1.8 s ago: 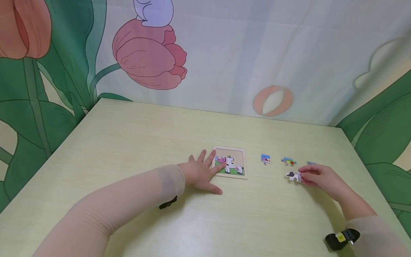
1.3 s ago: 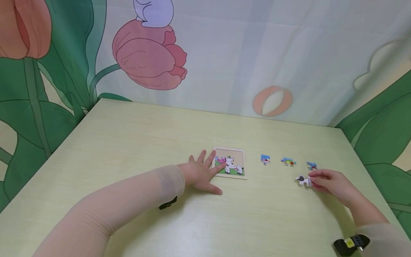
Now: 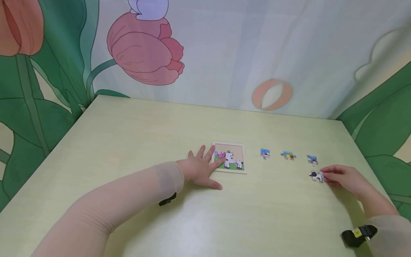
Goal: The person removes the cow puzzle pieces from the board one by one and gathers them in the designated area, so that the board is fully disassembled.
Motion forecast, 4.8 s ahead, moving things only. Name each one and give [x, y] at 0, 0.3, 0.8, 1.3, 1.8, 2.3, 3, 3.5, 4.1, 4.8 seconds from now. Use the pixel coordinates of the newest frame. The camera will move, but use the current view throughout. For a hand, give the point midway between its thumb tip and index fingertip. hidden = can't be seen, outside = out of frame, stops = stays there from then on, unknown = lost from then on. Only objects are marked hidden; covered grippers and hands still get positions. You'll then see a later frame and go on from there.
white cow body puzzle piece: [229, 156] [229, 156] [229, 156] [229, 156] [229, 156] [229, 156] [229, 155] [239, 156] [256, 160] [276, 165]
right hand: [312, 169] [312, 167] [304, 157] [260, 150] [232, 151] [230, 152] [230, 149] [241, 150] [256, 153] [274, 158]

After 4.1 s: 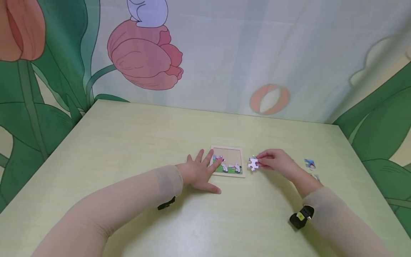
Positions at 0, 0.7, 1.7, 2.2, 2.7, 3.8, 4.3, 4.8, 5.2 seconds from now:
white cow body puzzle piece: [254, 164] [274, 170] [286, 174] [291, 174] [288, 172] stops
right hand: [253, 157] [271, 162] [283, 168] [286, 167] [283, 162] [221, 154] stops

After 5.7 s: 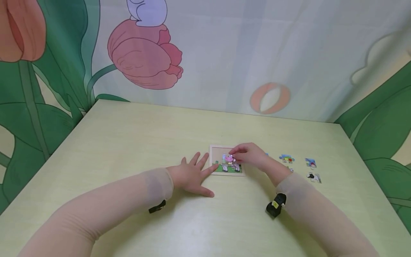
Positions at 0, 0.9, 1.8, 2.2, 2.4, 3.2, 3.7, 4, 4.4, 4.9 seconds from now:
pink cow face puzzle piece: [229, 158] [256, 163] [268, 170] [268, 170] [267, 170] [265, 174] stops
right hand: [229, 153] [255, 157] [265, 162] [264, 163] [264, 163] [262, 162] [246, 160] [236, 161] stops

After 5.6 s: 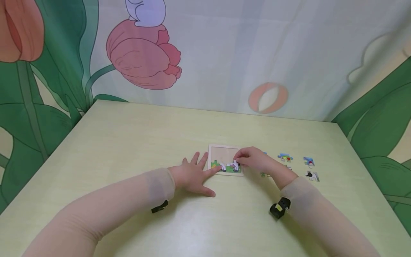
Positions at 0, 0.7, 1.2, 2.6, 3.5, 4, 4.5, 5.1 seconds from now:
cow hind legs puzzle piece: [236, 167] [237, 166] [245, 165] [281, 172] [299, 177] [309, 181] [316, 186] [319, 190]
right hand: [233, 158] [235, 158] [243, 157] [277, 163] [293, 169] [302, 173] [308, 177] [308, 179]

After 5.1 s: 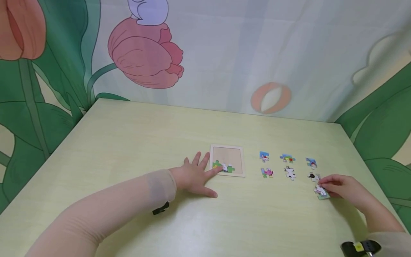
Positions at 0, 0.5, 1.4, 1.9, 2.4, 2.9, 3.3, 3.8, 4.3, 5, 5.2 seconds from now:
cow front legs puzzle piece: [227, 168] [227, 168] [227, 168] [227, 168] [225, 169] [226, 168] [236, 167] [257, 171] [274, 177] [288, 184] [291, 187]
right hand: [311, 180] [312, 181] [254, 160] [230, 164] [229, 164] [229, 162] [238, 161] [257, 164] [272, 169] [285, 176] [287, 178]

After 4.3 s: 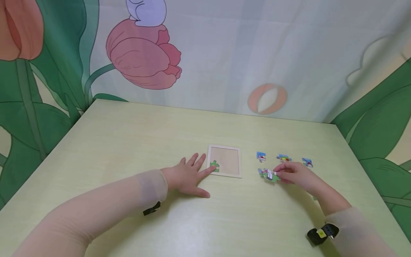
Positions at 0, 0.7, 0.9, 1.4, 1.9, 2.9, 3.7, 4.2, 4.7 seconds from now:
cow front legs puzzle piece: [271, 176] [285, 184] [288, 186] [292, 189] stops
green grass corner puzzle piece: [215, 166] [215, 166] [215, 166] [215, 166] [215, 166] [215, 166] [214, 166] [215, 165] [231, 165]
right hand: [269, 169] [282, 176] [284, 178] [287, 181] [286, 181] [257, 166] [217, 162] [217, 160] [234, 159]

